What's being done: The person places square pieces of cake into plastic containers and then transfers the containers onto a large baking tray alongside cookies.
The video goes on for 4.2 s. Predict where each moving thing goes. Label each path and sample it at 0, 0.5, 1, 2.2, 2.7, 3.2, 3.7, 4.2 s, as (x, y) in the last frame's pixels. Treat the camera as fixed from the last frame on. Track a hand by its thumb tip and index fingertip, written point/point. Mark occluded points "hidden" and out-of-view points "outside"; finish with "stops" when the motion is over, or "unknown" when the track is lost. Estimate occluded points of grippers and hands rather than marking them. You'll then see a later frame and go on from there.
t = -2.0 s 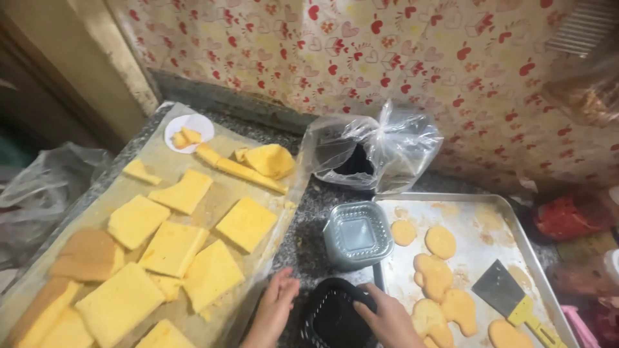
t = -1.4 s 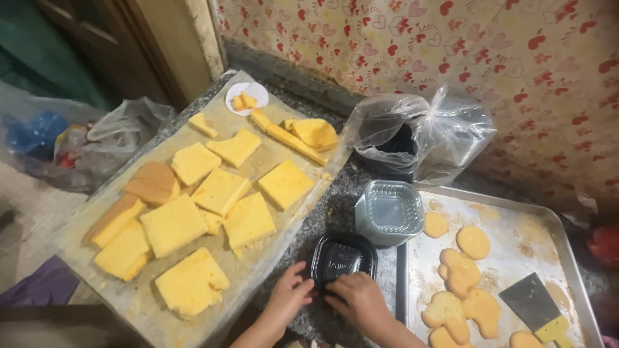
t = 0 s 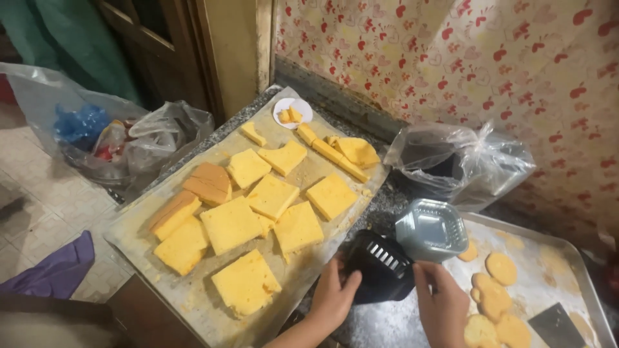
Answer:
black plastic container: (377, 264) (294, 231) (295, 231) (372, 259) (380, 258) (384, 262) (395, 269) (391, 266)
square yellow cake piece: (331, 196) (331, 196) (332, 175) (353, 262) (366, 259) (372, 263) (384, 270) (379, 265)
left hand: (358, 271)/(346, 259) (288, 265)/(292, 246) (272, 225)/(276, 225) (355, 228)/(358, 241) (356, 227)/(343, 241) (356, 230)/(340, 243) (372, 234)/(354, 245) (370, 237)/(377, 254)
right hand: (417, 272)/(415, 270) (353, 200)/(350, 189) (333, 184)/(343, 163) (414, 251)/(415, 236) (419, 228)/(423, 236) (424, 229)/(427, 237) (429, 248)/(425, 238) (446, 223)/(444, 222)

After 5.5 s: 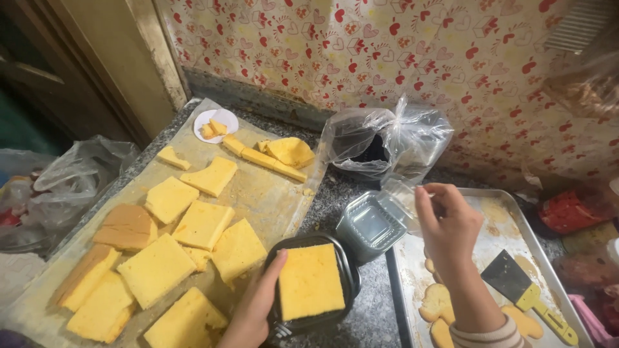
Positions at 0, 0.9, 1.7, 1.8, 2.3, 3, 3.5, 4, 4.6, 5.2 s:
square yellow cake piece: (310, 281) (319, 267) stops
clear plastic lid: (402, 201) (308, 228) (302, 258) (302, 258) (299, 254) (298, 251) (298, 258) (296, 256) (298, 254) (323, 249)
left hand: (295, 248)/(292, 256) (321, 245)/(281, 196) (315, 273)/(284, 202) (317, 274)/(282, 203) (311, 262)/(281, 200) (314, 264)/(277, 200) (313, 264)/(287, 208) (314, 259)/(286, 207) (320, 267)/(292, 212) (328, 257)/(301, 221)
right hand: (423, 196)/(421, 201) (334, 247)/(329, 246) (336, 277)/(331, 288) (334, 279)/(335, 288) (331, 269)/(323, 280) (332, 268)/(330, 276) (324, 279)/(317, 281) (324, 272)/(321, 279) (317, 275)/(319, 282) (362, 255)/(357, 261)

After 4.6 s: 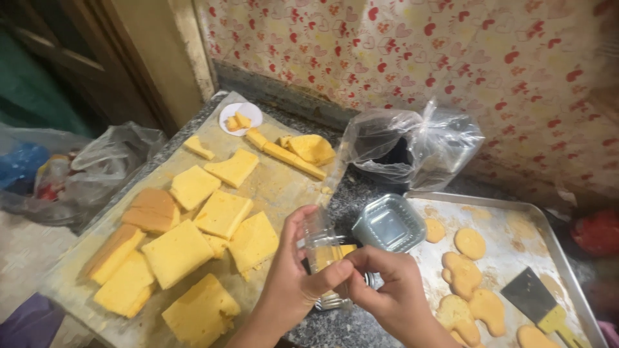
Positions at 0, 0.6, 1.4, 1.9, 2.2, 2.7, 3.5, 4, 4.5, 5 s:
black plastic container: (339, 285) (339, 285) (339, 285) (340, 274) (341, 273) (341, 271) (331, 270) (318, 258) (318, 249) (335, 297)
square yellow cake piece: (335, 263) (335, 263) (335, 263) (340, 269) (341, 268) (339, 267) (328, 269) (319, 256) (320, 248) (335, 295)
clear plastic lid: (324, 249) (348, 247) (308, 263) (340, 268) (341, 268) (339, 267) (329, 268) (319, 255) (320, 247) (335, 294)
clear plastic lid: hidden (372, 239) (391, 223) (400, 214) stops
left hand: (348, 264)/(319, 207) (353, 255)/(325, 217) (282, 241)/(307, 232) (308, 268)/(308, 272) (312, 270)/(316, 276) (310, 265)/(314, 271) (334, 260)/(311, 245) (318, 275)/(308, 239) (313, 270)/(308, 236) (334, 309)/(325, 272)
right hand: (342, 272)/(343, 279) (386, 257)/(381, 263) (324, 308)/(320, 265) (370, 263)/(365, 249) (365, 275)/(366, 251) (343, 294)/(326, 249) (324, 301)/(322, 252) (331, 297)/(329, 230) (366, 244)/(367, 250) (355, 305)/(369, 294)

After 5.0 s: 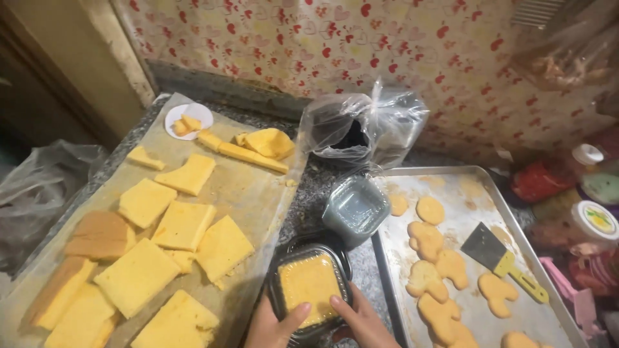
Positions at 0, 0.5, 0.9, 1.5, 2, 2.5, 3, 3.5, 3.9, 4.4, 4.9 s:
black plastic container: (309, 291) (372, 291) (461, 205) (472, 203) stops
square yellow cake piece: (309, 289) (373, 289) (462, 202) (475, 201) stops
clear plastic lid: (309, 288) (373, 288) (462, 202) (475, 200) stops
clear plastic lid: (361, 200) (361, 200) (361, 200) (361, 200) (361, 200) (361, 200) (361, 200) (361, 200) (361, 200) (363, 200) (327, 262)
square yellow cake piece: (223, 249) (223, 249) (223, 249) (223, 249) (218, 249) (249, 259) (331, 264) (324, 266) (316, 265) (320, 271) (320, 271)
left hand: (309, 304)/(297, 269) (346, 306)/(336, 278) (309, 291)/(299, 265) (297, 290)/(292, 275) (212, 291)/(188, 278) (222, 281)/(222, 274) (306, 269)/(307, 257) (300, 284)/(301, 265) (305, 289)/(306, 275) (305, 274)/(301, 290) (299, 287)/(291, 262)
right hand: (331, 295)/(343, 280) (401, 288)/(391, 281) (486, 209)/(483, 224) (343, 255)/(337, 247) (218, 235)/(225, 219) (263, 250)/(260, 234) (350, 265)/(350, 248) (346, 268)/(346, 251) (340, 268)/(336, 255) (344, 210)/(350, 202) (360, 258)/(347, 254)

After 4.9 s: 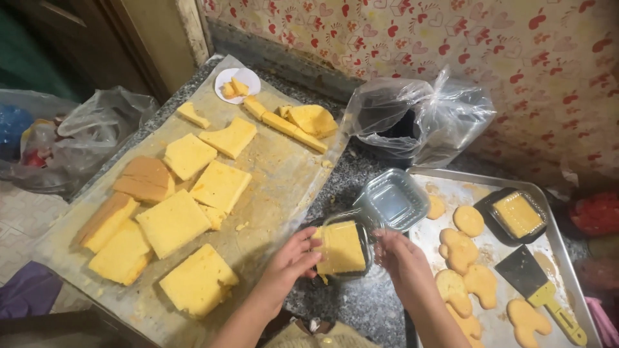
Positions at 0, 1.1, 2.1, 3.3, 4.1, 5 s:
clear plastic lid: (348, 240) (336, 250) (336, 246) (347, 238) (346, 237) (391, 208)
square yellow cake piece: (339, 247) (335, 250) (336, 247) (348, 240) (349, 236) (384, 209)
black plastic container: (339, 252) (333, 253) (334, 248) (349, 240) (353, 235) (368, 211)
left hand: (319, 254)/(314, 231) (309, 247)/(307, 231) (328, 246)/(302, 227) (327, 243)/(321, 216) (317, 236)/(325, 206) (365, 242)/(360, 185)
right hand: (384, 241)/(372, 235) (331, 281)/(325, 234) (350, 252)/(352, 228) (400, 259)/(403, 228) (400, 276)/(391, 236) (384, 233)/(400, 175)

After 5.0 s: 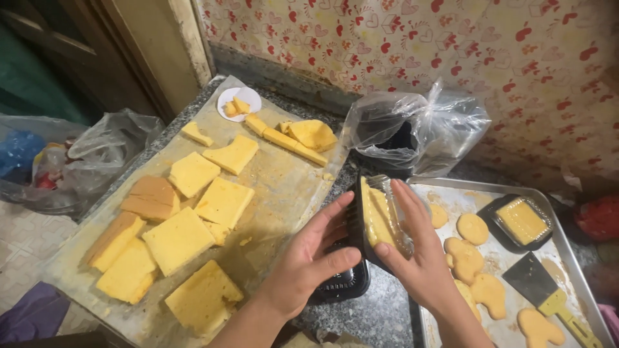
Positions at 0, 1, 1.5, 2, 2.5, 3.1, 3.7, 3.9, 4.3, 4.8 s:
clear plastic lid: (385, 217) (376, 226) (355, 238) (334, 264) (337, 262) (346, 255) (337, 239) (336, 238) (336, 242) (332, 236)
square yellow cake piece: (376, 218) (370, 227) (352, 238) (331, 265) (335, 263) (343, 255) (337, 240) (336, 239) (336, 242) (332, 237)
black plastic container: (362, 221) (356, 230) (345, 239) (326, 265) (329, 264) (336, 257) (336, 241) (335, 240) (334, 243) (330, 238)
left hand: (358, 252)/(353, 196) (348, 262)/(344, 227) (334, 269)/(319, 280) (313, 282)/(299, 291) (316, 286)/(314, 245) (353, 275)/(337, 246) (320, 251)/(302, 213) (313, 254)/(304, 212) (319, 260)/(307, 212) (321, 248)/(308, 213)
right hand: (377, 243)/(392, 185) (362, 276)/(387, 189) (332, 277)/(363, 212) (320, 296)/(334, 240) (328, 283)/(341, 235) (334, 285)/(353, 241) (375, 262)/(398, 209) (386, 256)/(378, 240) (375, 259)/(378, 257) (375, 214)/(376, 231)

